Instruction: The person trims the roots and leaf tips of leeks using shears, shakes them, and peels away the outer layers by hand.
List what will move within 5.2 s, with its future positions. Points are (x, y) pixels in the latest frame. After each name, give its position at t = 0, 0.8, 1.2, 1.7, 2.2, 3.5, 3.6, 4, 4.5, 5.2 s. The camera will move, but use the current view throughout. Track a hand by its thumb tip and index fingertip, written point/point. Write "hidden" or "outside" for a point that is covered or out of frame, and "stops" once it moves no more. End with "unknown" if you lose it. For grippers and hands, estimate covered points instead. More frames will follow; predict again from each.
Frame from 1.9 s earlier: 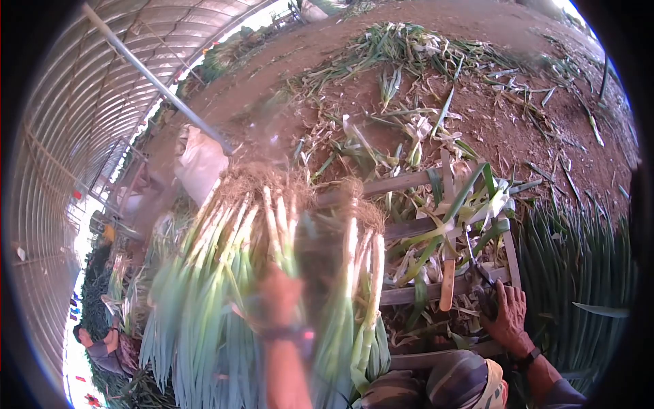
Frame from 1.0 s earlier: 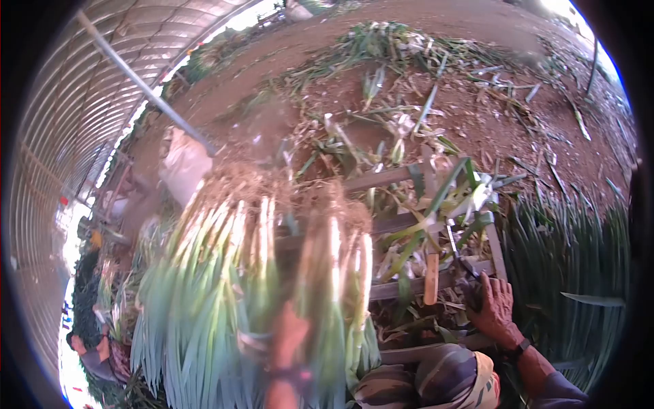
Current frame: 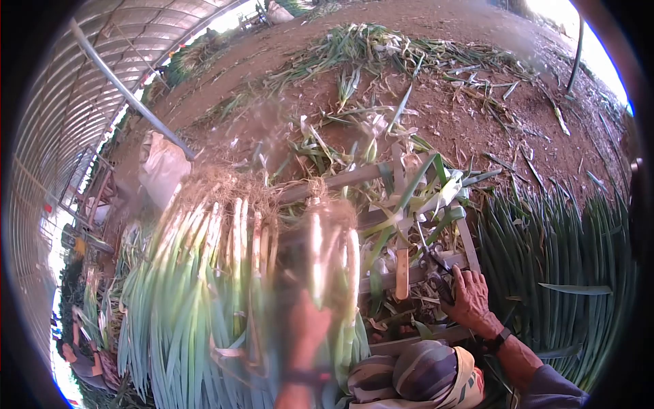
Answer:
black-handled trimming tool: (441, 268) (436, 288) (430, 301) (422, 347) (413, 325) (404, 350) (400, 347) (390, 330) (378, 306) (367, 281)
small bunch of unpeeled leeks: (322, 286) (333, 287) (330, 297) (333, 296) hidden hidden hidden hidden hidden hidden
thick leek: (352, 297) (357, 304) (356, 329) (351, 380) stops
leek: hidden hidden hidden hidden hidden (349, 303) (349, 303) (356, 294) (351, 288) (354, 286)
left hand: (321, 309)/(304, 295) (365, 305)/(355, 298) (374, 315)/(358, 301) (363, 311)/(356, 302) (322, 259)/(324, 243) (362, 329)/(352, 319) (360, 326)/(349, 316) (372, 313)/(357, 308) (363, 301)/(349, 297) (358, 305)/(348, 286)
right hand: (445, 304)/(458, 267) (446, 325)/(442, 281) (447, 344)/(442, 292) (449, 382)/(445, 340) (432, 363)/(436, 326) (429, 379)/(429, 346) (424, 377)/(423, 341) (412, 369)/(407, 324) (400, 336)/(382, 297) (385, 305)/(381, 276)

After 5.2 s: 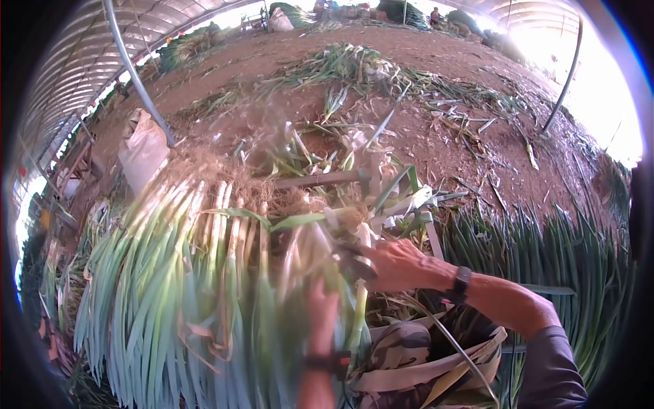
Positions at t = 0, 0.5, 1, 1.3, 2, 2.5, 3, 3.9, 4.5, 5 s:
black-handled trimming tool: (350, 256) (370, 264) (365, 323) (357, 324) (351, 264) (371, 294) (353, 314) (349, 307) (331, 262) (359, 321)
leek: (330, 271) (351, 273) (346, 291) (346, 291) hidden hidden hidden hidden hidden hidden
leek: hidden hidden (311, 302) (311, 302) (319, 292) (326, 290) (333, 290) (333, 290) hidden hidden
leek: hidden hidden (283, 288) (283, 288) (283, 288) (283, 288) (283, 288) (283, 288) (283, 288) (297, 292)
left hand: (332, 291)/(323, 273) (353, 300)/(352, 285) (323, 329)/(316, 319) (321, 330)/(311, 314) (326, 314)/(317, 309) (331, 306)/(319, 295) (314, 310)/(300, 301) (321, 316)/(304, 306) (318, 314)/(305, 309) (305, 313)/(290, 295)
right hand: (367, 277)/(362, 253) (389, 281)/(369, 261) (393, 351)/(385, 316) (386, 350)/(376, 320) (368, 290)/(356, 260) (394, 313)/(370, 288) (379, 341)/(370, 310) (373, 335)/(366, 304) (345, 285)/(356, 275) (389, 352)/(372, 315)

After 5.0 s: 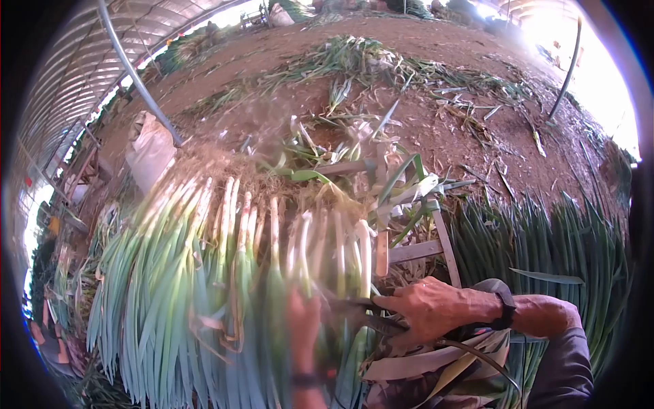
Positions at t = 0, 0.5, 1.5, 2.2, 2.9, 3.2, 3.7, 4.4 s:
black-handled trimming tool: (365, 309) (359, 274) (345, 257) (354, 261) (329, 273) (330, 243) (340, 267) (335, 335)
leek: (304, 281) (338, 303) hidden hidden hidden hidden hidden hidden
leek: hidden hidden hidden hidden (295, 261) (300, 255) (298, 285) hidden
slender leek: hidden (285, 272) (285, 272) (285, 272) (285, 272) (287, 277) (290, 286) (294, 298)
left hand: (314, 303)/(299, 286) (348, 335)/(342, 330) (321, 300)/(306, 287) (326, 310)/(313, 298) (305, 287)/(293, 272) (303, 272)/(295, 264) (308, 300)/(299, 290) (302, 328)/(291, 317)
right hand: (395, 340)/(378, 302) (384, 299)/(360, 265) (362, 284)/(366, 260) (373, 297)/(362, 261) (348, 298)/(344, 273) (343, 267)/(354, 258) (360, 296)/(348, 266) (361, 357)/(363, 330)

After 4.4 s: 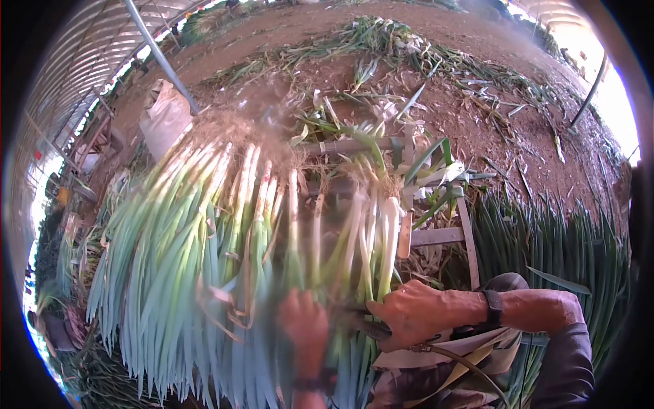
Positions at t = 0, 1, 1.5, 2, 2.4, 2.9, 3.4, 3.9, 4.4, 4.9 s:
black-handled trimming tool: (358, 317) (351, 261) (369, 290) (365, 302) (358, 274) (346, 225) (361, 245) (340, 288) (332, 244) (321, 218)
slender leek: (316, 274) (309, 269) (323, 255) (323, 255) (322, 255) (323, 249) (336, 255) (337, 257) hidden hidden
left hand: (317, 306)/(306, 294) (319, 290)/(309, 280) (325, 274)/(310, 261) (329, 272)/(311, 261) (329, 270)/(314, 260) (330, 271)/(315, 259) (342, 275)/(331, 278) (303, 273)/(289, 266) (306, 270)/(290, 263) (307, 264)/(293, 256)
right hand: (384, 342)/(388, 313) (368, 291)/(362, 258) (390, 322)/(387, 291) (385, 333)/(390, 298) (374, 306)/(372, 268) (358, 249)/(348, 217) (376, 279)/(364, 242) (360, 316)/(352, 286) (342, 268)/(335, 236) (332, 244)/(337, 223)

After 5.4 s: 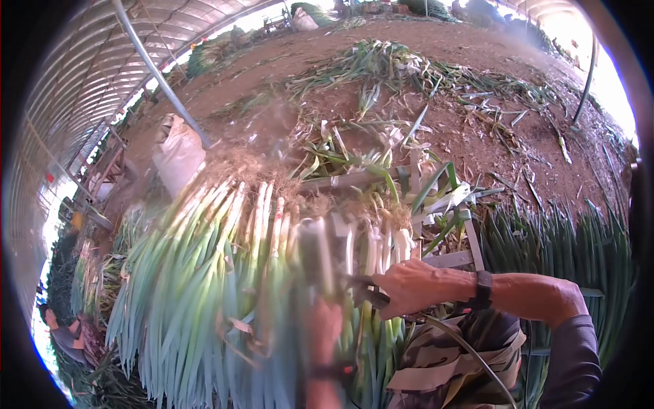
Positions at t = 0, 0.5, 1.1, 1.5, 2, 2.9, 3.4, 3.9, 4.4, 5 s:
black-handled trimming tool: (363, 286) (356, 301) (350, 314) (337, 316) (325, 277) (342, 292) (356, 324) (350, 317) (351, 311) (344, 265)
leek: hidden (275, 265) (304, 277) (299, 277) (298, 273) (297, 269) (343, 292) (343, 292) (343, 292) hidden
leek: hidden (287, 265) (313, 278) (311, 275) (311, 275) (311, 275) (309, 283) (312, 280) (318, 278) (320, 276)
left hand: (333, 304)/(322, 301) (282, 287)/(267, 278) (306, 300)/(296, 296) (297, 292)/(291, 295) (306, 291)/(294, 287) (306, 292)/(296, 287) (324, 321)/(311, 313) (322, 309)/(304, 307) (325, 308)/(311, 302) (330, 307)/(319, 300)
right hand: (381, 318)/(381, 291) (375, 334)/(378, 300) (372, 345)/(375, 315) (357, 341)/(353, 317) (338, 300)/(348, 289) (363, 312)/(356, 294) (376, 350)/(379, 319) (367, 342)/(369, 315) (367, 338)/(367, 307) (360, 290)/(348, 258)

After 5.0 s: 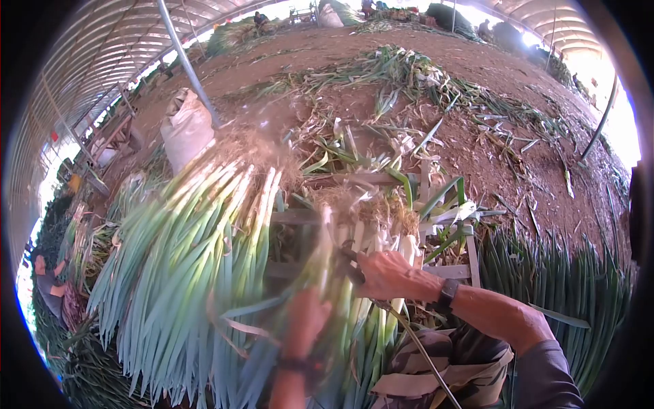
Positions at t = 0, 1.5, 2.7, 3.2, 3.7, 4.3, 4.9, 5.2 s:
black-handled trimming tool: (348, 262) (340, 308) (327, 272) (330, 268) (407, 274) (464, 284) stops
leek: (320, 271) (311, 278) (300, 278) (304, 270) hidden hidden hidden hidden
bunch of peeled leeks: (370, 299) (370, 299) (370, 299) (370, 299) (366, 296) (395, 301) (404, 291) (407, 290)
left hand: (326, 304)/(315, 295) (316, 317)/(317, 305) (300, 310)/(290, 299) (307, 301)/(296, 303) (337, 314)/(317, 305) (388, 327)/(345, 288) (387, 321)/(351, 279) (390, 322)/(356, 281)
right hand: (362, 289)/(353, 256) (358, 338)/(360, 308) (341, 292)/(340, 282) (350, 288)/(350, 282) (426, 299)/(422, 280) (466, 321)/(475, 283) (454, 318)/(470, 283) (455, 316)/(470, 283)

